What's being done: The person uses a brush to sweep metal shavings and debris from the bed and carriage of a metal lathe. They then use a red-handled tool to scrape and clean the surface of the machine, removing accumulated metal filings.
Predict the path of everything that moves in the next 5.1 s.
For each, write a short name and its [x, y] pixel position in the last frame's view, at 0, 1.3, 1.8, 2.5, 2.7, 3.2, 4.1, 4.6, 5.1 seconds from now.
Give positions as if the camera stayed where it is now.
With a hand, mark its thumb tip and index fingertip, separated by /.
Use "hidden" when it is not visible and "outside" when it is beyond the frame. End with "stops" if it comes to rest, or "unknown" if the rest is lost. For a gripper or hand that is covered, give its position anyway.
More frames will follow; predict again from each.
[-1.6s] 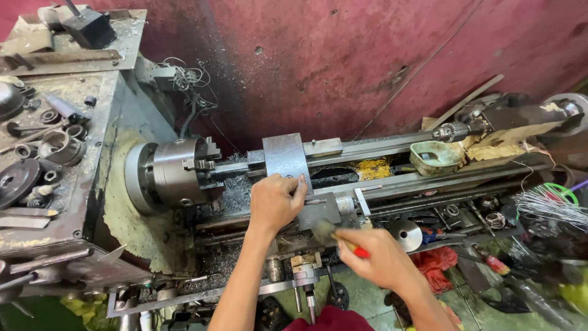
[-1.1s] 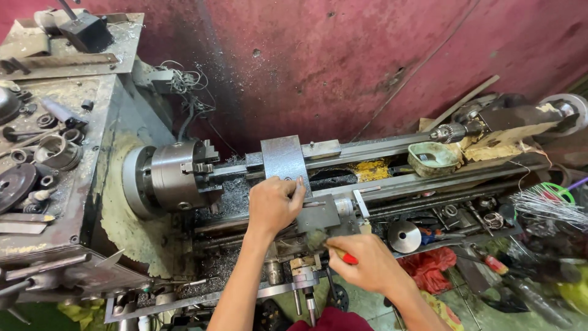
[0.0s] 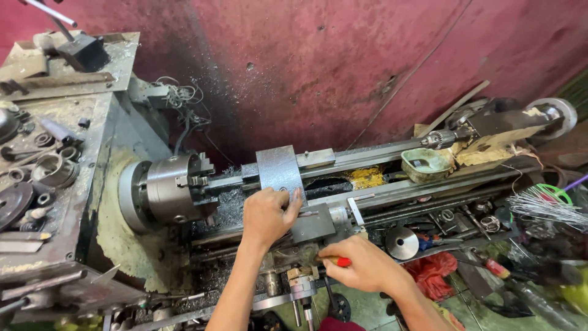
red-handled paintbrush: [328, 258] [326, 253] [336, 252] [330, 247] [317, 222] [331, 229] [339, 250] [338, 242] [333, 231]
right hand: [324, 263]/[319, 255] [330, 259]/[316, 256] [332, 256]/[331, 254] [329, 252]/[321, 246] [315, 230]/[311, 214] [330, 236]/[322, 218] [337, 253]/[331, 243] [340, 246]/[334, 237] [334, 240]/[326, 226]

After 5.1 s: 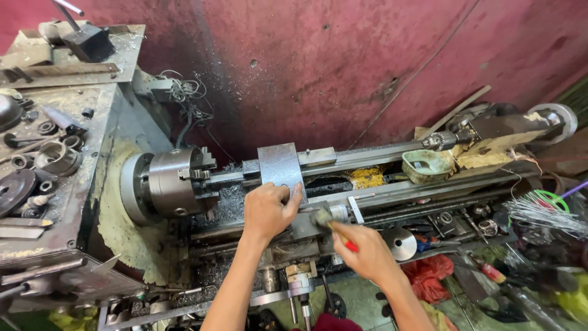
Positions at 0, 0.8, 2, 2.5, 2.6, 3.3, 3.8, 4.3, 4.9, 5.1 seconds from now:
red-handled paintbrush: [334, 230] [291, 276] [328, 270] [344, 259] [342, 261] [319, 283] [344, 268] [326, 265] [341, 262] [332, 267]
right hand: [335, 238]/[327, 225] [290, 284]/[276, 270] [333, 285]/[324, 263] [354, 271]/[345, 251] [346, 276]/[336, 255] [322, 290]/[314, 275] [348, 273]/[339, 268] [332, 272]/[321, 260] [345, 265]/[338, 256] [338, 274]/[329, 262]

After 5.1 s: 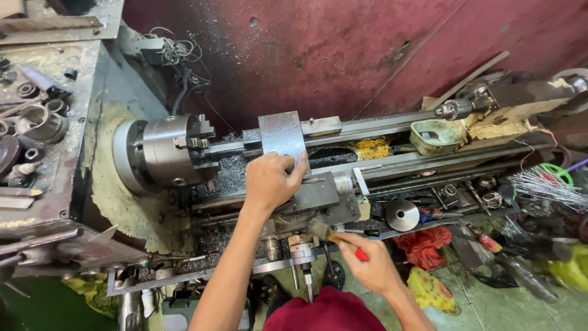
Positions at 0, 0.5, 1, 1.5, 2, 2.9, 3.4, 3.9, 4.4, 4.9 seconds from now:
red-handled paintbrush: [336, 240] [338, 241] [347, 239] [358, 233] [430, 158] [413, 155] [418, 159] [386, 166] [421, 159] [360, 152]
right hand: [343, 247]/[333, 235] [343, 247]/[334, 236] [351, 245]/[341, 236] [361, 239]/[354, 230] [422, 165]/[425, 161] [409, 160]/[410, 162] [415, 164]/[417, 161] [388, 177]/[384, 173] [421, 162]/[422, 162] [356, 151]/[363, 155]

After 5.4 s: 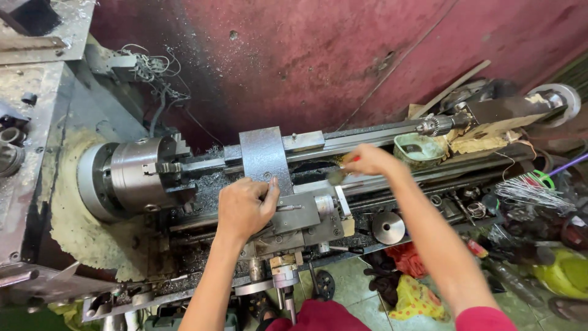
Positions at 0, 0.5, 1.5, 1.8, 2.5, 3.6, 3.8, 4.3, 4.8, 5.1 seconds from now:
red-handled paintbrush: [344, 169] [379, 165] [403, 163] [403, 171] [366, 193] [433, 176] [417, 182] [423, 194] [407, 197] [428, 190]
right hand: [346, 165]/[344, 165] [382, 169]/[386, 167] [405, 169]/[403, 165] [409, 181]/[410, 180] [373, 204]/[366, 197] [442, 187]/[433, 179] [421, 201]/[416, 193] [419, 205]/[418, 198] [399, 207]/[398, 201] [428, 200]/[427, 200]

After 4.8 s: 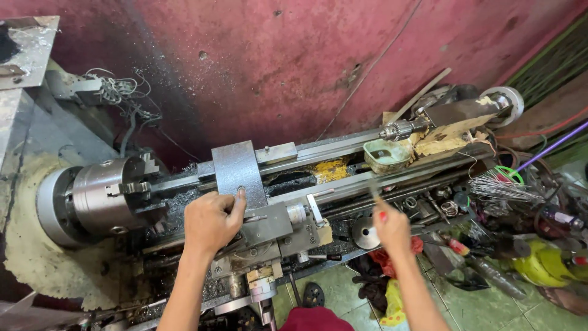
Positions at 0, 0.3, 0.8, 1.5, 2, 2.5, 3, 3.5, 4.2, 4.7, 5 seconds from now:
red-handled paintbrush: [378, 200] [397, 192] [382, 195] [433, 177] [370, 198] [400, 186] [367, 201] [396, 189] [432, 175] [325, 219] [397, 188]
right hand: [370, 211]/[370, 205] [397, 202]/[398, 202] [382, 208]/[382, 207] [430, 185]/[431, 180] [371, 210]/[369, 207] [399, 196]/[402, 202] [365, 213]/[363, 207] [394, 198]/[395, 200] [431, 180]/[431, 178] [324, 225]/[322, 218] [393, 198]/[395, 197]

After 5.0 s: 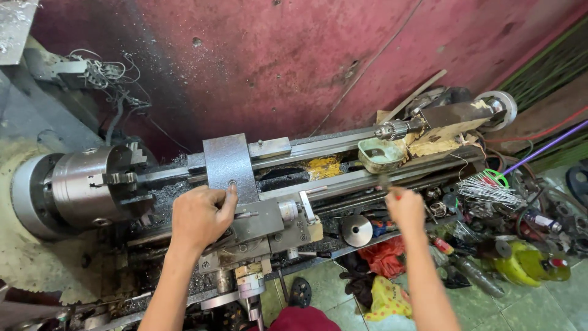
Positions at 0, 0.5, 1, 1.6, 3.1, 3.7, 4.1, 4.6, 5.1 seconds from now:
red-handled paintbrush: [390, 188] [390, 180] [339, 187] hidden hidden hidden [304, 138] [322, 118] [298, 139]
right hand: [385, 198]/[387, 198] [389, 194]/[390, 196] [338, 190]/[335, 188] [386, 111]/[394, 108] [327, 126]/[328, 123] [342, 117]/[341, 117] [309, 131]/[315, 130] [328, 117]/[330, 119] [301, 130]/[302, 136]

